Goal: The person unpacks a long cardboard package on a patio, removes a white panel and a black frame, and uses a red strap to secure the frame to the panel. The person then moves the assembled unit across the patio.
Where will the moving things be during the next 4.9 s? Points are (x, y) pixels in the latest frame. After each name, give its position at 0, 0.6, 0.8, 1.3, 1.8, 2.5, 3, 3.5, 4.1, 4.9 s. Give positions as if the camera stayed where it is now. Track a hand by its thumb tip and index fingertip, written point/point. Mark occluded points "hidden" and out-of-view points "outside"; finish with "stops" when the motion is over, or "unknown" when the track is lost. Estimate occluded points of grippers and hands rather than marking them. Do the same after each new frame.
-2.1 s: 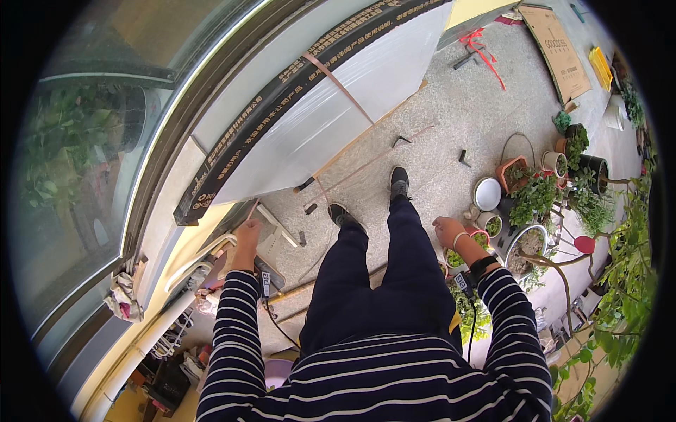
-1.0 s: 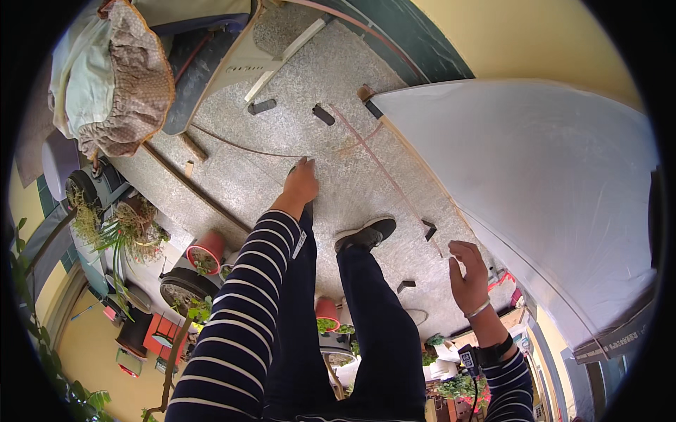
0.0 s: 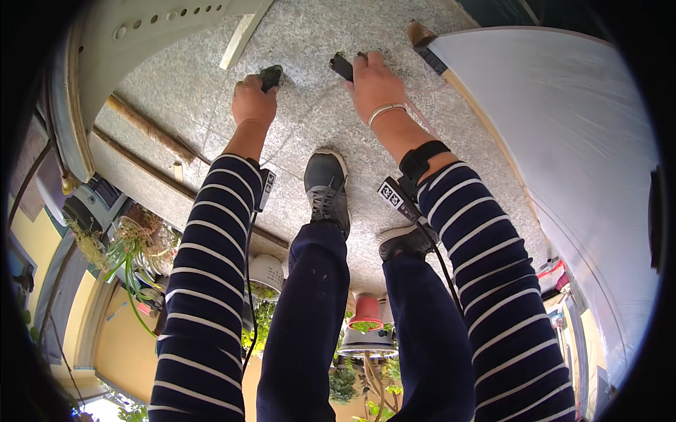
long pink packing strap: (258, 162) (258, 162) (258, 162) (428, 131) (395, 141) (389, 251) hidden hidden (196, 400) (205, 267)
pink packing strap: (420, 116) (420, 116) (420, 116) (420, 116) (430, 148) (503, 221) (452, 302) (530, 36) (529, 53) (521, 61)
black corner protector: (270, 77) (357, 100) (362, 116) (385, 157) (346, 186) hidden hidden hidden hidden hidden
black corner protector: (342, 66) (365, 121) (369, 123) hidden hidden hidden hidden hidden hidden hidden
left hand: (274, 90)/(260, 87) (357, 110)/(347, 115) (363, 116)/(357, 121) (387, 163)/(374, 161) (348, 185)/(336, 192) (300, 280)/(285, 279) (270, 382)/(252, 370) (251, 391)/(245, 377) (171, 371)/(170, 366) (129, 364)/(129, 369)
right hand: (353, 82)/(362, 69) (369, 127)/(369, 119) (375, 136)/(375, 129) (444, 160)/(457, 149) (448, 169)/(452, 160) (524, 295)/(532, 292) unknown

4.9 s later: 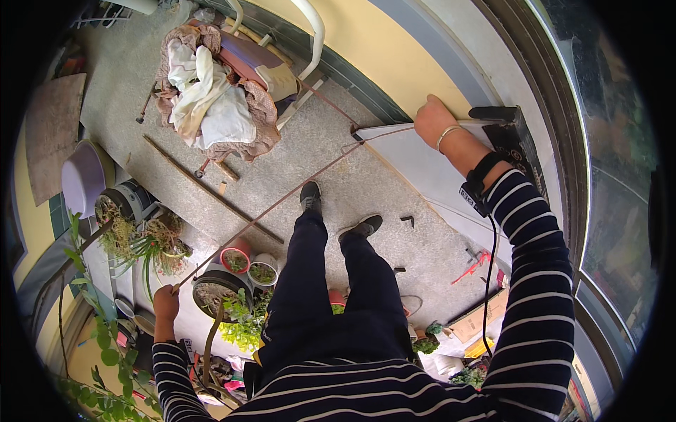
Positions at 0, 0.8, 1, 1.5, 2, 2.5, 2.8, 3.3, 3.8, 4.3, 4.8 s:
long pink packing strap: (269, 209) (235, 182) (276, 156) (364, 226) (321, 221) (310, 313) (281, 328) (233, 162) (298, 160) (200, 191) (302, 243)
pink packing strap: (380, 135) (367, 133) (344, 161) (296, 218) (481, 210) (465, 193) (441, 174) (452, 183) (461, 218) (445, 218) (438, 227)
black corner protector: hidden hidden hidden (287, 285) (228, 343) (185, 385) (176, 399) hidden hidden hidden (180, 267)
left hand: (177, 288)/(173, 296) (125, 270)/(131, 277) (167, 235)/(169, 249) (330, 294)/(304, 296) (217, 267)/(200, 270) (220, 389)/(201, 393) (207, 399)/(204, 399) (125, 292)/(131, 299) (171, 299)/(173, 304) (166, 273)/(170, 279) (205, 269)/(215, 258)
right hand: (426, 125)/(429, 126) (417, 124)/(420, 122) (390, 161)/(392, 160) (334, 261)/(319, 259) (448, 263)/(436, 257) (454, 259)/(450, 255) (453, 241)/(451, 240) (466, 240)/(464, 240) (475, 265)/(474, 264) (470, 265)/(466, 268) (458, 268)/(455, 271)

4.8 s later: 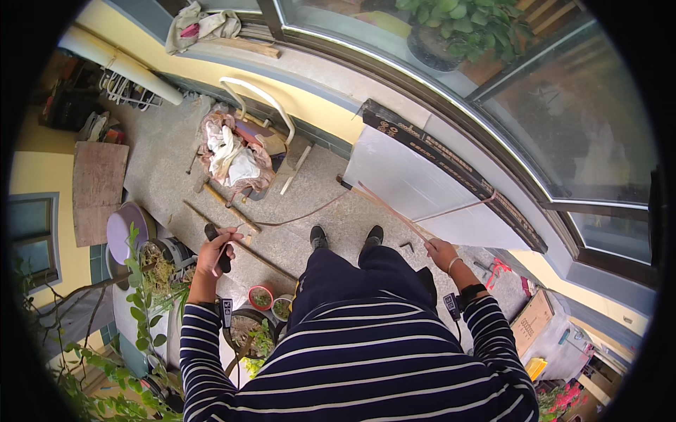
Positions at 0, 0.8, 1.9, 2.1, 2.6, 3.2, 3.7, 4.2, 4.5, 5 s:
long pink packing strap: (285, 222) (344, 221) (375, 198) (410, 165) (389, 196) (397, 176) (388, 202) (378, 203) (375, 208) (338, 216)
pink packing strap: (397, 215) (462, 211) (469, 195) (464, 210) (439, 235) (440, 218) (451, 197) (453, 178) (453, 171) (457, 233)
black corner protector: (211, 232) (345, 155) (402, 163) (395, 178) (380, 207) (388, 189) (397, 160) (406, 147) (410, 139) (350, 158)
white panel with black edge: (428, 188) (428, 188) (431, 202) (424, 216) (410, 229) (418, 217) (430, 197) (432, 191) (439, 189) (438, 191)
left hand: (226, 234)/(233, 230) (350, 159)/(350, 154) (401, 166)/(401, 157) (394, 178)/(395, 171) (384, 204)/(379, 196) (392, 186)/(397, 174) (402, 167)/(400, 158) (410, 154)/(408, 143) (413, 148)/(410, 138) (350, 169)/(346, 163)
right hand: (426, 244)/(428, 251) (468, 242)/(467, 242) (482, 216)/(473, 222) (475, 230)/(467, 235) (462, 254)/(458, 251) (468, 241)/(464, 239) (473, 222)/(469, 221) (480, 207)/(474, 207) (481, 200)/(477, 201) (462, 271)/(462, 272)

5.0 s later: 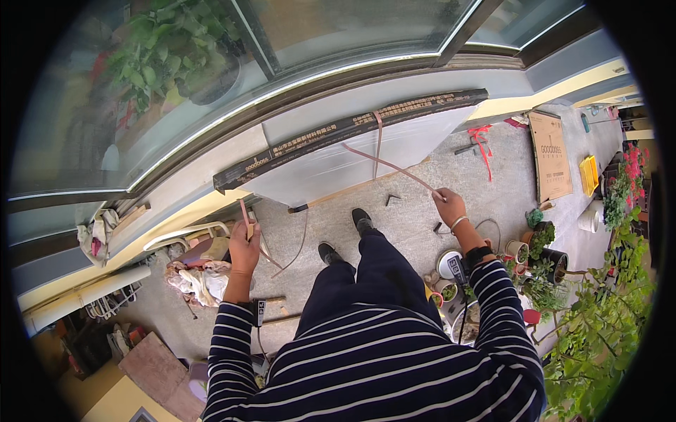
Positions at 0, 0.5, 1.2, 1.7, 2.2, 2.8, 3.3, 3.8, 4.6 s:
long pink packing strap: (287, 265) (274, 286) (182, 312) (101, 282) (130, 270) (219, 188) (346, 234) (390, 276) (356, 284)
pink packing strap: (396, 168) (370, 185) (226, 224) (167, 185) (135, 199) (160, 190) (428, 143) (366, 217) (351, 222)
black corner protector: (251, 219) (192, 293) (75, 359) (74, 389) (113, 314) (186, 219) (235, 197) (388, 231) (365, 259)
left hand: (259, 227)/(254, 225) (197, 285)/(207, 304) (69, 342)/(94, 352) (60, 371)/(80, 372) (109, 302)/(131, 311) (190, 209)/(207, 226) (247, 190)/(257, 209) (394, 234)/(391, 233) (355, 257)/(367, 267)
right hand: (432, 193)/(434, 192) (397, 210)/(396, 214) (259, 280)/(274, 285) (178, 245)/(215, 253) (170, 244)/(202, 260) (241, 188)/(283, 203) (440, 200)/(435, 212) (422, 251)/(409, 210) (373, 259)/(374, 257)

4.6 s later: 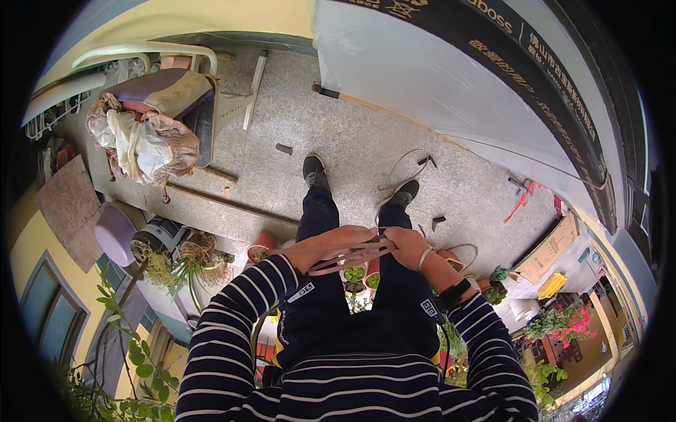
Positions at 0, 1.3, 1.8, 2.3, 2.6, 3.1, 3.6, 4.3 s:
long pink packing strap: (349, 256) (453, 227) (461, 227) (457, 219) (456, 217) (459, 262) (487, 289) (508, 389)
pink packing strap: (396, 174) (428, 196) (414, 178) (422, 181) (461, 191) (479, 243) (519, 254) (526, 388)
black corner protector: (380, 234) (440, 247) hidden hidden hidden (448, 249) (481, 299) (519, 368)
black corner protector: (284, 149) (280, 153) (277, 153) (305, 143) (405, 148) (410, 187) (483, 260) (551, 233)
black L-shaped corner protector: (428, 160) (428, 160) (428, 160) (428, 160) (428, 160) (431, 191) (497, 277) (552, 265)
black L-shaped corner protector: (437, 222) (437, 222) (437, 222) (440, 220) (446, 205) (458, 239) (489, 268) (538, 248)
left hand: (375, 229)/(375, 244) (279, 156)/(278, 144) (276, 154)/(274, 149) (310, 146)/(307, 142) (406, 151)/(407, 147) (422, 187)/(418, 182) (488, 272)/(486, 266) (555, 253)/(551, 249)
right hand: (389, 242)/(391, 239) (436, 248)/(436, 253) (440, 233)/(435, 235) (438, 221)/(433, 224) (440, 209)/(437, 206) (451, 242)/(449, 237) (486, 282)/(484, 276) (527, 361)/(528, 352)

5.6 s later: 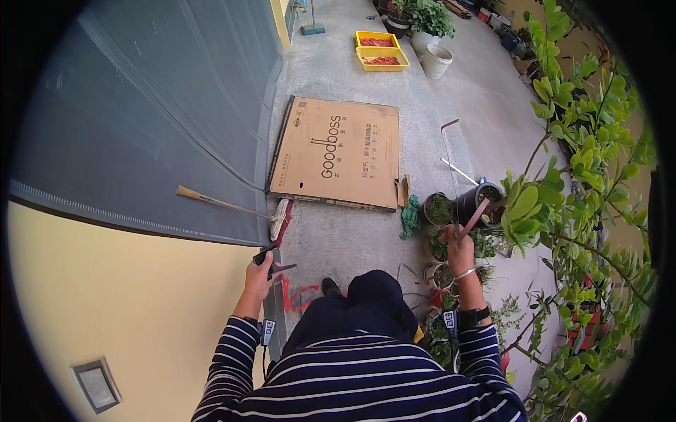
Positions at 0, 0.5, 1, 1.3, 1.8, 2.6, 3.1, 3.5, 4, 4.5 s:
long pink packing strap: (473, 219) (460, 210) (472, 293) (468, 283) (444, 220) (465, 143) (472, 151) (494, 140) (489, 134) (501, 147)
black corner protector: (262, 255) (288, 191) (314, 201) (309, 196) (307, 108) (380, 10) (436, 8) (473, 15) (496, 32) (505, 42)
black L-shaped corner protector: (274, 270) (297, 200) (322, 203) (316, 198) hidden hidden hidden hidden hidden hidden
black L-shaped corner protector: (284, 268) (304, 201) (325, 204) hidden hidden hidden hidden hidden hidden hidden
flat Goodboss cardboard box: (338, 152) (338, 152) (338, 152) (336, 157) (338, 90) (395, 41) (450, 44) (478, 48) (494, 54) (500, 65)
left hand: (269, 254)/(272, 257) (295, 195)/(297, 198) (319, 201)/(321, 202) (314, 197)/(316, 197) (316, 109)/(315, 108) (386, 14)/(385, 14) (441, 11)/(440, 12) (477, 18)/(476, 19) (499, 35)/(498, 35) (507, 45)/(506, 45)
right hand: (450, 228)/(445, 232) (440, 215)/(437, 221) (451, 304)/(447, 312) (447, 295)/(442, 303) (430, 228)/(427, 233) (450, 144)/(446, 148) (456, 148)/(451, 150) (485, 136)/(481, 138) (478, 131)/(474, 131) (487, 142)/(485, 142)

